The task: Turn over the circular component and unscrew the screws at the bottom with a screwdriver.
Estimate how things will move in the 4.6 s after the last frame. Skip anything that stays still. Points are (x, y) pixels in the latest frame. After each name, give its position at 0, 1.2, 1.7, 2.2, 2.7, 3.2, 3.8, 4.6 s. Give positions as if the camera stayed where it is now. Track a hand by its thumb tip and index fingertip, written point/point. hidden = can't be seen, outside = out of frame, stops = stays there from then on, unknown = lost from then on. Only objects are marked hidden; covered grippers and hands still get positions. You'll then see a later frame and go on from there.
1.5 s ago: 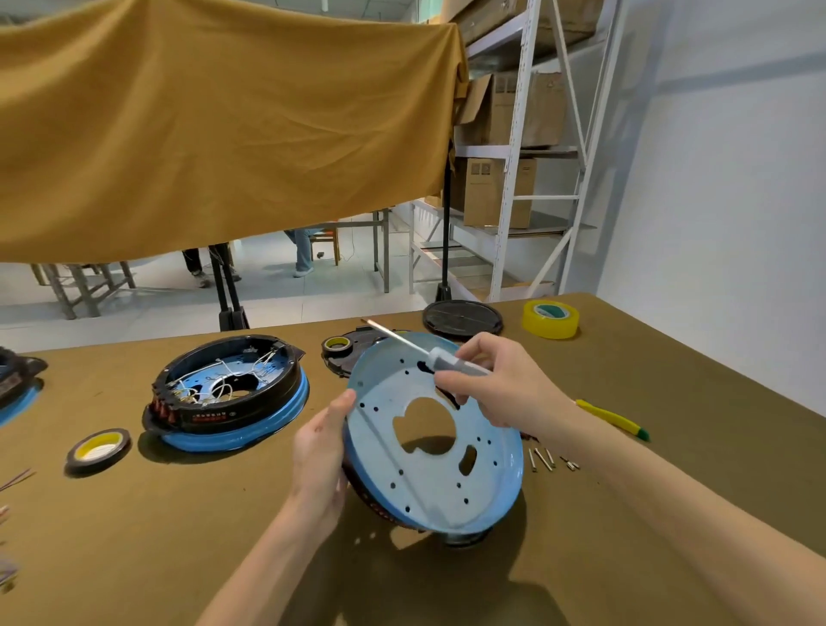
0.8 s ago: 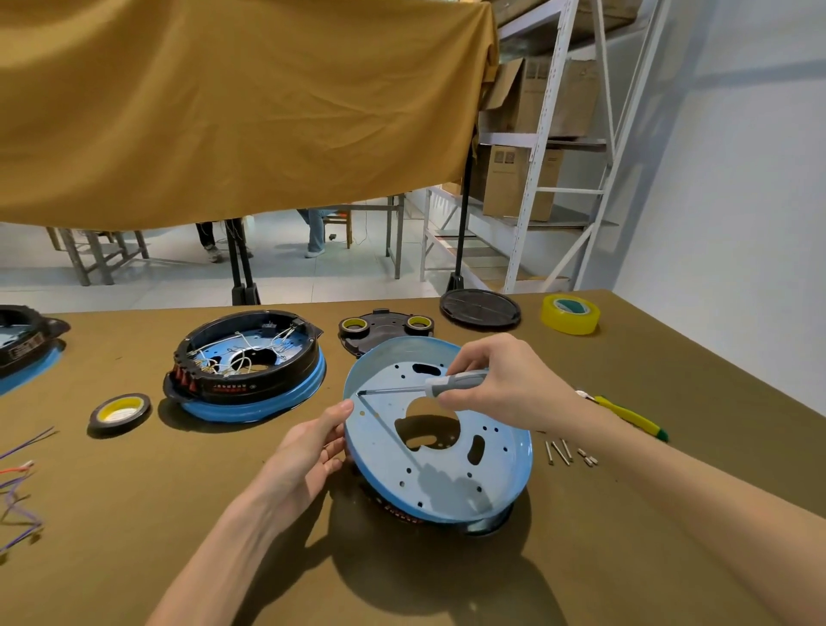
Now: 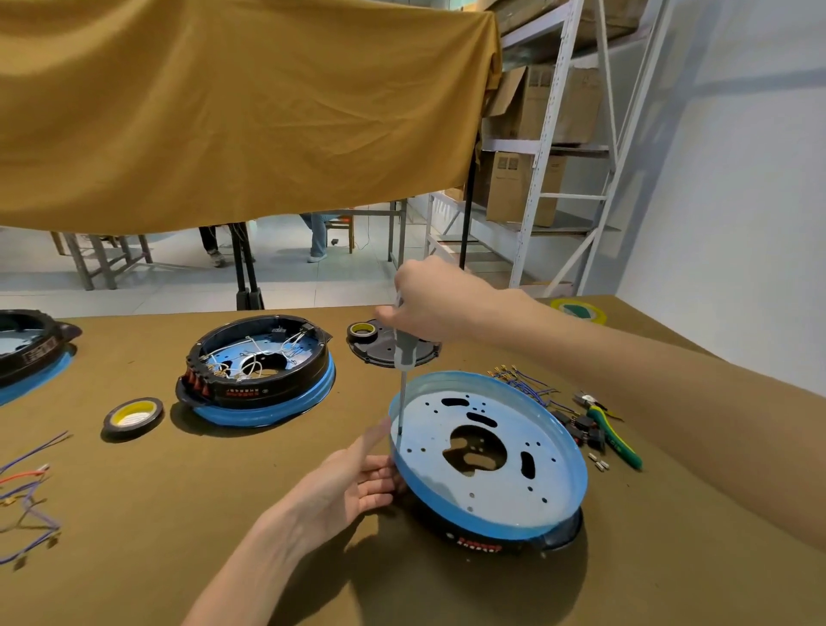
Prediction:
gray-handled screwdriver: (405, 358) (416, 367) (417, 368) (411, 367) (416, 367) (411, 361) (414, 367) (416, 370)
right hand: (374, 306)/(414, 317) (408, 366)/(390, 324) (383, 346)/(401, 318) (374, 320)/(413, 311) (390, 328)/(412, 320) (406, 356)/(382, 329) (375, 326)/(412, 314) (382, 331)/(411, 308)

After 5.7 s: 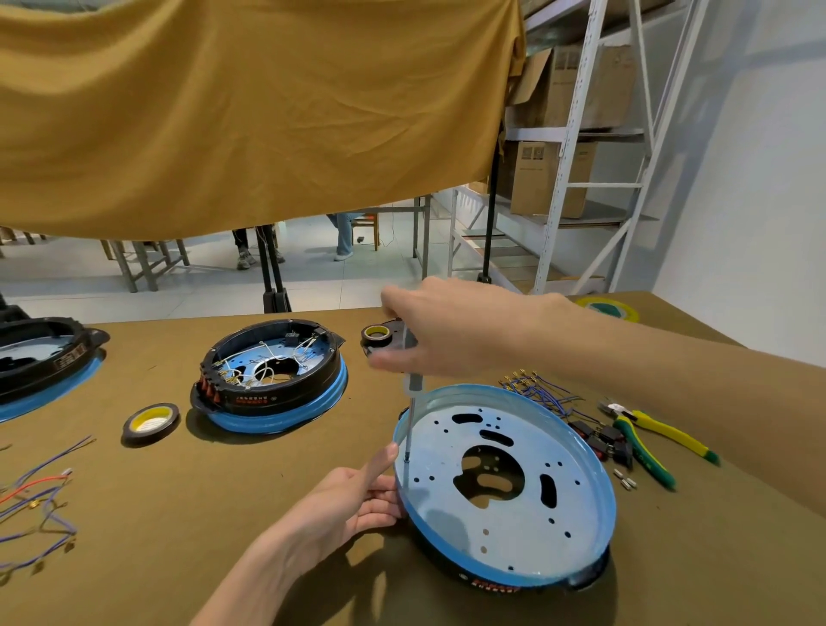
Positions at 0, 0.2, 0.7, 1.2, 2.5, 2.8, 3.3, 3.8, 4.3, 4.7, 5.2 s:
blue round perforated plate: (505, 484) (504, 485) (504, 484) (504, 484) (509, 489) (509, 490) (505, 487) (462, 462) (437, 450) (442, 451) (456, 448)
black plastic ring housing: (503, 542) (502, 543) (503, 543) (503, 543) (507, 547) (507, 547) (502, 545) (460, 517) (436, 502) (444, 503) (448, 508)
gray-handled screwdriver: (413, 382) (410, 383) (409, 384) (409, 388) (409, 393) (416, 392) (430, 384) (565, 369) (553, 437) (559, 449) (570, 468)
small metal screw: (407, 461) (406, 462) (406, 461) (406, 461) (407, 466) (407, 466) (409, 461) (379, 444) (357, 438) stops
left hand: (401, 449)/(403, 488) (401, 448)/(403, 486) (402, 450)/(403, 489) (402, 449)/(401, 487) (402, 450)/(405, 488) (402, 449)/(405, 488) (400, 446)/(404, 483) (367, 427)/(373, 466) (349, 420)/(352, 457) (353, 421)/(357, 464) (358, 428)/(364, 465)
right hand: (375, 353)/(404, 327) (394, 363)/(385, 339) (393, 380)/(374, 336) (373, 369)/(411, 337) (382, 357)/(398, 344) (374, 344)/(416, 332) (414, 360)/(416, 343) (569, 373)/(577, 369) (548, 455)/(552, 427) (506, 394)/(500, 395) (361, 431)/(362, 431)

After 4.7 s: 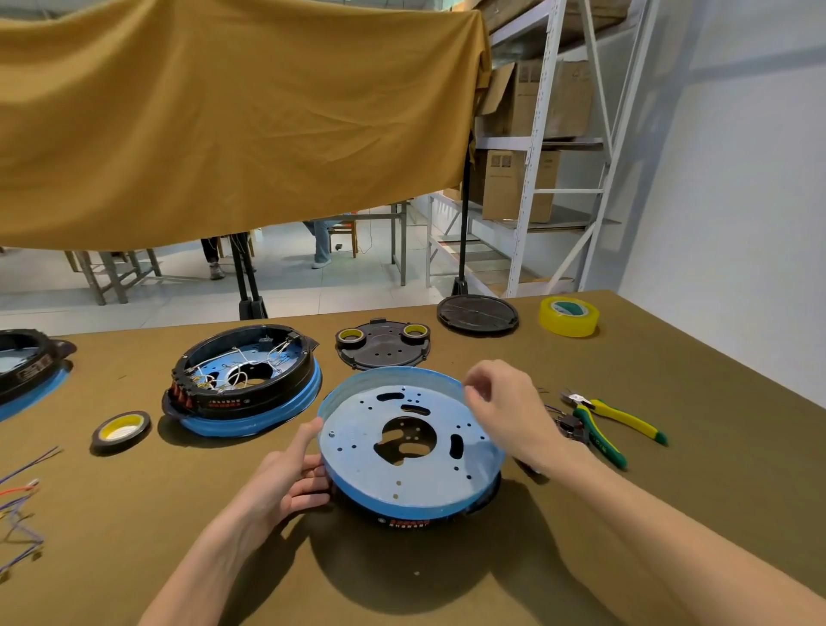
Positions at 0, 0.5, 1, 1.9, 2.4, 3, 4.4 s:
blue round perforated plate: (410, 443) (423, 439) (426, 438) (415, 442) (416, 439) (443, 410) (415, 425)
black plastic ring housing: (413, 492) (416, 496) (418, 499) (415, 495) (421, 493) (408, 460) (416, 466)
small metal screw: (332, 434) (334, 432) (336, 431) (557, 460) hidden hidden hidden
left hand: (323, 417)/(330, 460) (328, 423)/(337, 461) (333, 424)/(335, 459) (330, 422)/(333, 452) (338, 425)/(345, 463) (356, 450)/(367, 451) (329, 428)/(332, 422)
right hand: (469, 386)/(463, 387) (332, 426)/(333, 427) (335, 425)/(335, 427) (564, 466)/(558, 459) (432, 440)/(433, 416) (397, 486)/(383, 417) (367, 505)/(352, 427)

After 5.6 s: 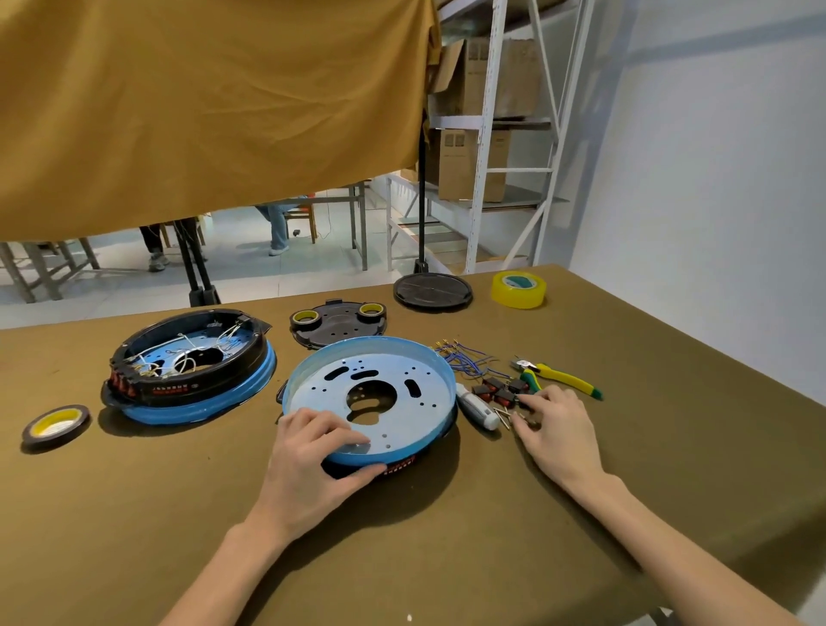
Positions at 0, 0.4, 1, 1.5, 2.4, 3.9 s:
blue round perforated plate: (370, 399) (365, 397) (251, 346) (309, 381) (363, 385) (363, 385)
black plastic ring housing: (381, 445) (384, 452) (371, 404) (478, 331) (382, 342) (375, 428)
left hand: (381, 463)/(366, 440) (357, 460)/(363, 434) (205, 370)/(214, 355) (250, 397)/(267, 389) (309, 388)/(284, 370) (304, 428)/(272, 402)
right hand: (517, 418)/(520, 402) (446, 369)/(451, 369) (389, 451)/(399, 441) (471, 399)/(482, 394) (442, 297)/(430, 334) (461, 405)/(476, 399)

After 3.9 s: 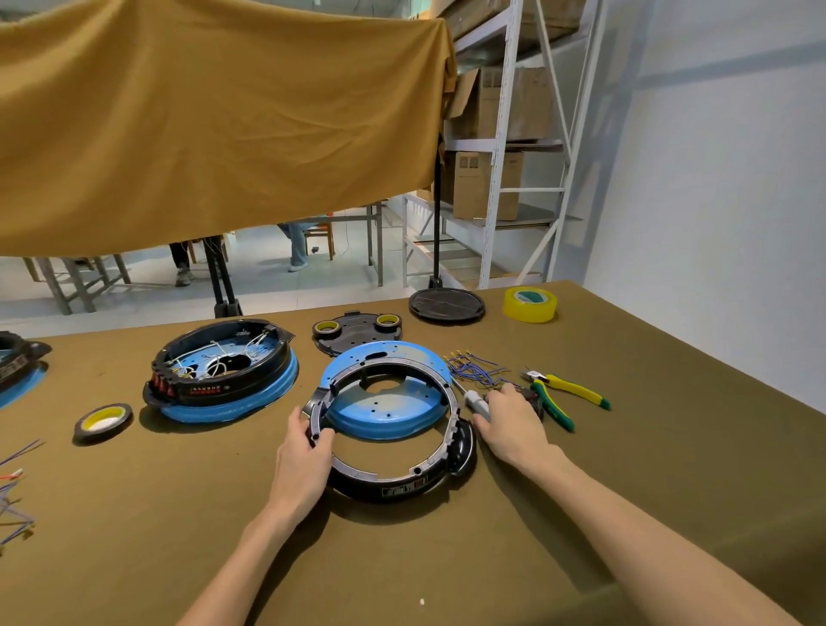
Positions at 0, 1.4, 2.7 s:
gray-handled screwdriver: (475, 403) (483, 430) (483, 430)
right hand: (472, 411)/(487, 405) (532, 420)/(519, 415) (502, 415)/(508, 412)

